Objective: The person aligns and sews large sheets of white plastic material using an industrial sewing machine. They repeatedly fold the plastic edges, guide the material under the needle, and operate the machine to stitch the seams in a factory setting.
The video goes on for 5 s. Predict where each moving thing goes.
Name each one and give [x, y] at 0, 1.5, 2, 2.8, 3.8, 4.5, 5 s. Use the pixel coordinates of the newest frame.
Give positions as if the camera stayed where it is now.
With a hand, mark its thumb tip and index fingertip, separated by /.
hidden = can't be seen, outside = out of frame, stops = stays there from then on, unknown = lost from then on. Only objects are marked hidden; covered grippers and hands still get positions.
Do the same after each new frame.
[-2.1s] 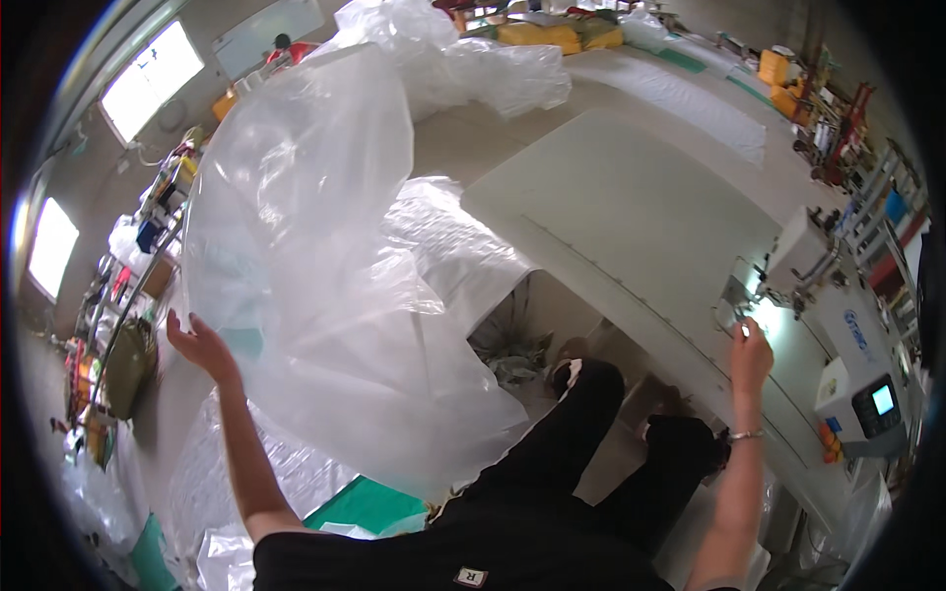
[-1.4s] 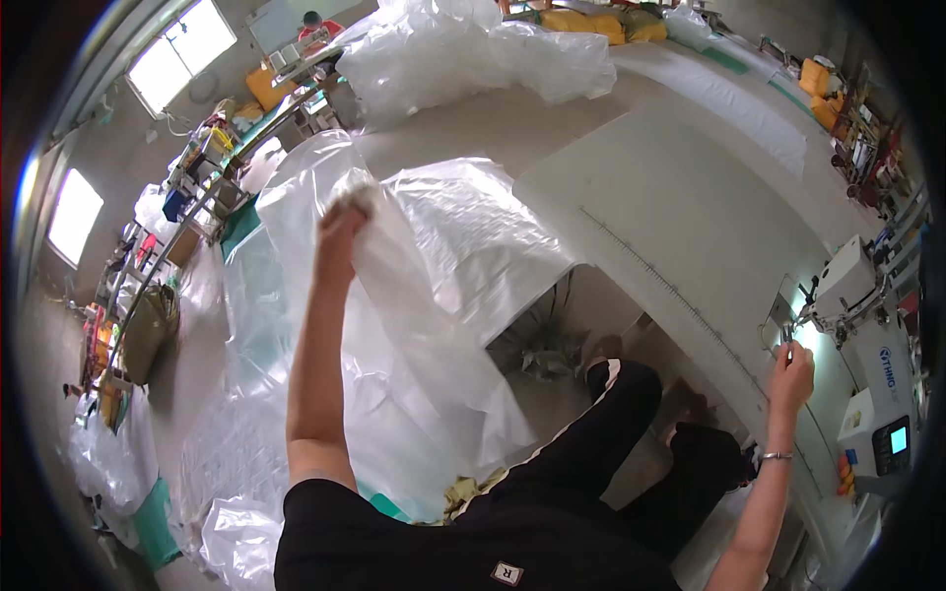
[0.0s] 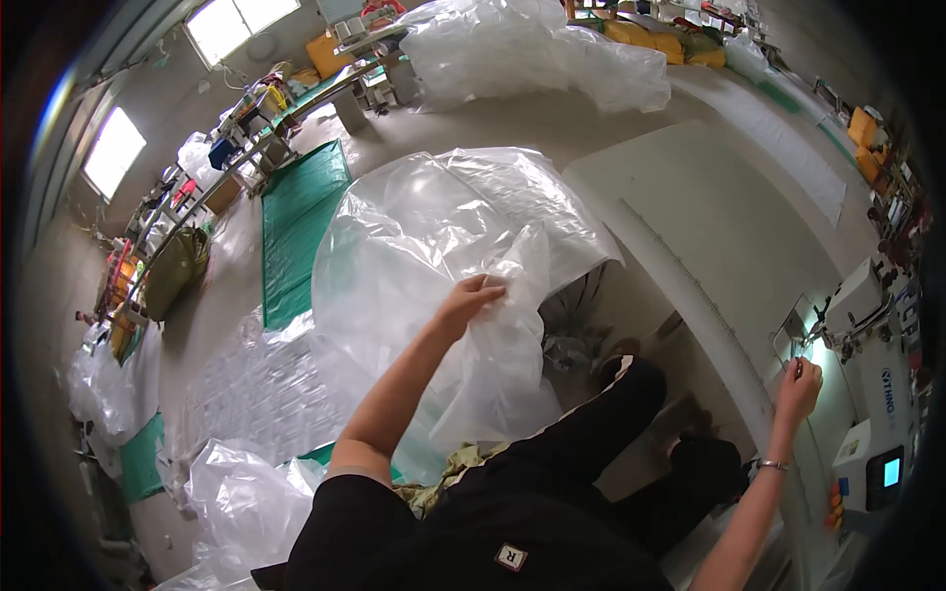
translucent sewn plastic bag: [436, 303] [431, 295] [432, 294] [432, 298] [433, 304] [444, 294] [457, 333]
left hand: [502, 290]/[507, 287] [510, 356]/[507, 355] [511, 355]/[506, 358] [509, 366]/[504, 349] [436, 341]/[421, 323] [494, 354]/[504, 342] [458, 298]/[465, 297]

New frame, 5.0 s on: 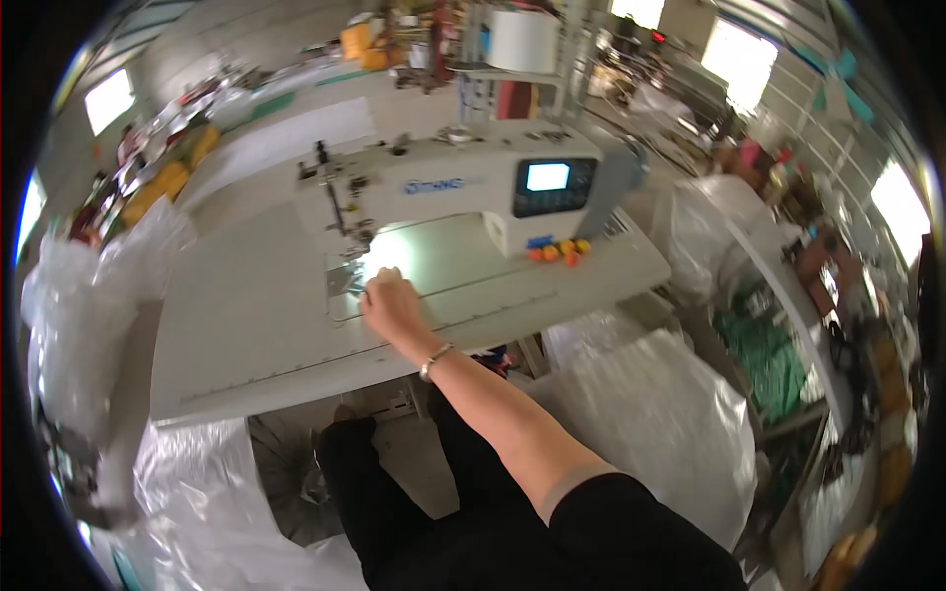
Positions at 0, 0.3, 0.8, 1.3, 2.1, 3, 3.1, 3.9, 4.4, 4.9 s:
translucent sewn plastic bag: [273, 569] [241, 513] outside outside hidden hidden hidden hidden hidden hidden
left hand: [241, 555]/[243, 547] [279, 492]/[284, 487] outside outside unknown
right hand: [369, 293]/[379, 296] [368, 296]/[378, 298] [385, 285]/[389, 280] [383, 284]/[387, 275] [375, 286]/[377, 280] [381, 280]/[384, 273] [380, 278]/[383, 272] [382, 266]/[387, 257] [381, 279]/[386, 277] [391, 258]/[398, 259]

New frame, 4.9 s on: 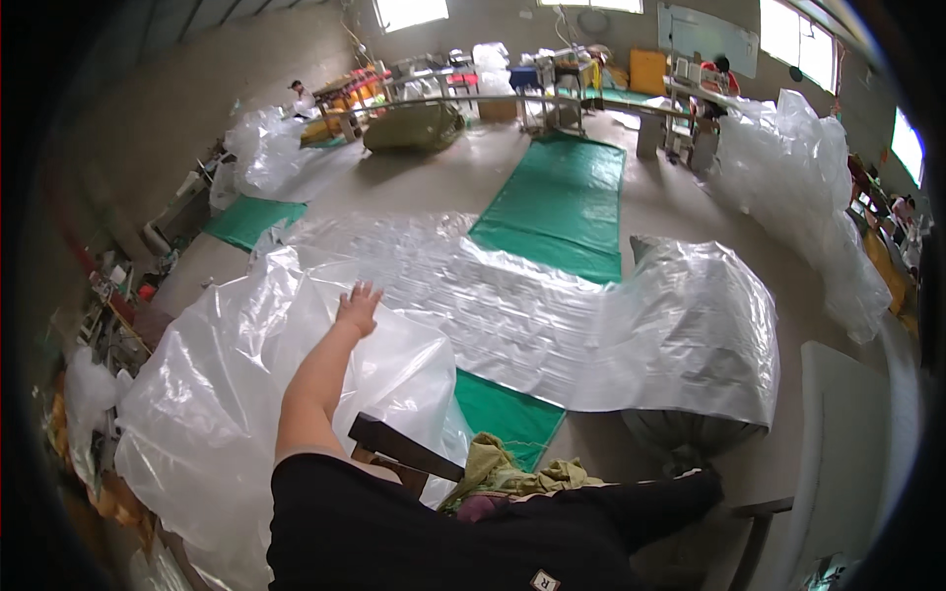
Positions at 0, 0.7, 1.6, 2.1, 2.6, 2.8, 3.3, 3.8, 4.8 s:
translucent sewn plastic bag: [266, 392] [292, 386] [271, 357] [259, 386] [282, 364] [323, 319] stops
long translucent plastic sheet: [562, 332] [562, 332] [562, 332] [562, 332] [562, 332] [562, 332] [562, 332] [608, 329] [645, 336]
left hand: [371, 324]/[378, 290] [326, 404]/[328, 401] [339, 412]/[340, 405] [337, 384]/[335, 366] [381, 448]/[385, 444] [404, 344]/[404, 342] [691, 399]/[692, 391] [678, 400]/[679, 395] [701, 380]/[700, 379]

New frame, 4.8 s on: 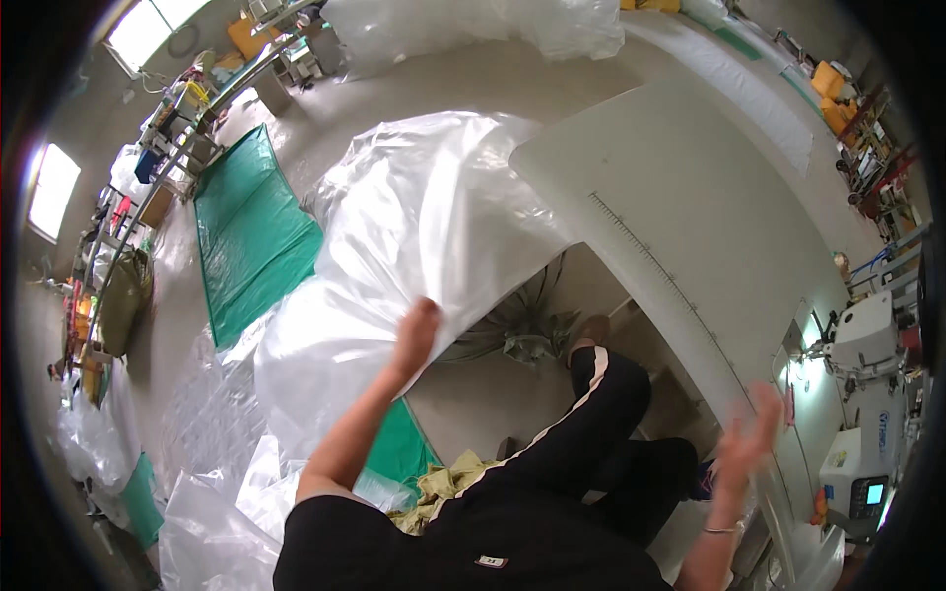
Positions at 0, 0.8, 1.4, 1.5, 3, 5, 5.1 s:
long translucent plastic sheet: [377, 288] [395, 361] [333, 238] [339, 238] [643, 402] [778, 514] [779, 516]
left hand: [435, 313]/[435, 310] [613, 515]/[698, 552] unknown
right hand: [728, 406]/[755, 382] [717, 428]/[722, 420] [690, 435]/[696, 422] [681, 433]/[694, 421] [817, 508]/[825, 508] [673, 535]/[670, 536] [670, 533]/[669, 534]

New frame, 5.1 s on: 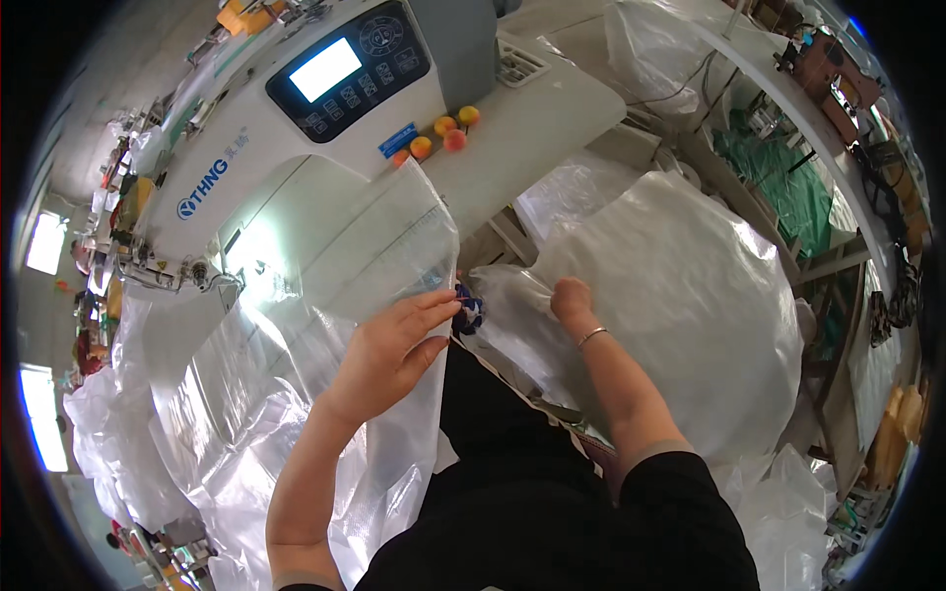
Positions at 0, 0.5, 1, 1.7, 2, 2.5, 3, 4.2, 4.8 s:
square translucent plastic sheet: [673, 310] [680, 314] [700, 314] [715, 334] [714, 333] [714, 322] [697, 282] [614, 394] [207, 568]
left hand: [445, 342]/[459, 307] [554, 312]/[555, 263] [586, 356]/[606, 324] [603, 348]/[606, 329] [601, 351]/[604, 331] [595, 346]/[604, 333] [506, 299]/[498, 304] [627, 442]/[626, 434] [144, 501]/[114, 477]
right hand: [558, 296]/[562, 295] [614, 309]/[619, 309] [627, 318]/[620, 327] [603, 328]/[594, 333] [600, 329]/[591, 334] [596, 327]/[588, 334] [791, 360]/[787, 368] [651, 344]/[662, 319] [722, 333]/[732, 321]

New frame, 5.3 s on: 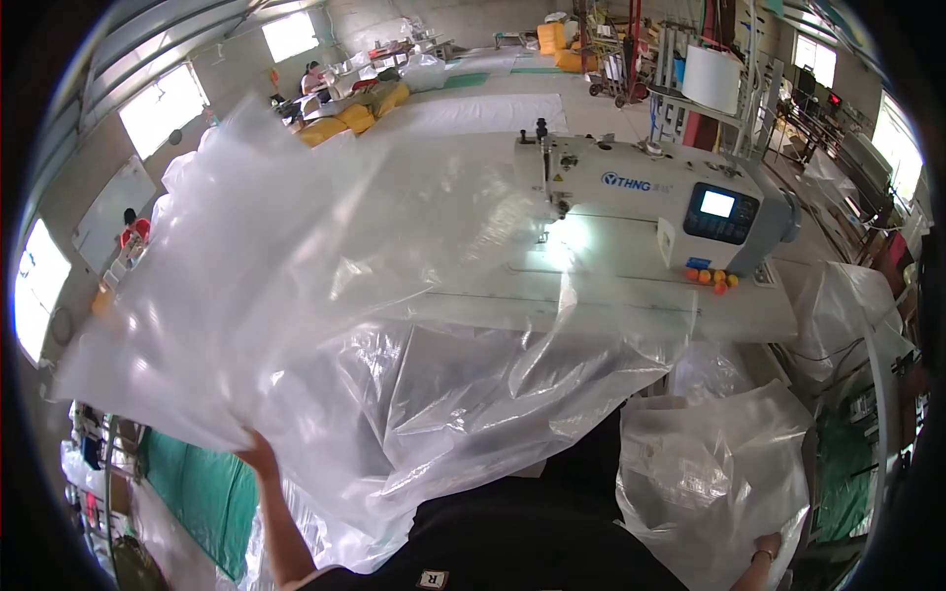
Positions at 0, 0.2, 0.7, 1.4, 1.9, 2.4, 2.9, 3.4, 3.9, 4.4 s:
long translucent plastic sheet: [458, 399] [458, 399] [458, 399] [505, 367] [458, 343] [445, 337] [459, 348] [446, 345] [465, 347] [463, 359]
square translucent plastic sheet: [281, 266] [353, 346] [414, 371] [519, 358] [454, 333] [458, 329] [463, 327] [451, 328] [447, 312] [412, 301]
pink thread snips: hidden hidden hidden hidden hidden [591, 255] [610, 260] stops
left hand: [245, 424]/[228, 417] [335, 471]/[332, 451] [358, 403]/[369, 397] [487, 313]/[490, 281] [376, 330]/[384, 291] [527, 281]/[533, 262] [554, 285]/[558, 266] [556, 281]/[553, 272] [566, 248]/[560, 244] [427, 131]/[421, 126]
right hand: [775, 528]/[787, 522] [801, 474]/[814, 464] [500, 290]/[527, 261] [645, 413]/[655, 409] [569, 327]/[576, 333] [588, 276]/[592, 261] [611, 272]/[621, 267] [586, 272]/[585, 280] [572, 261]/[562, 269] [485, 338]/[490, 336]

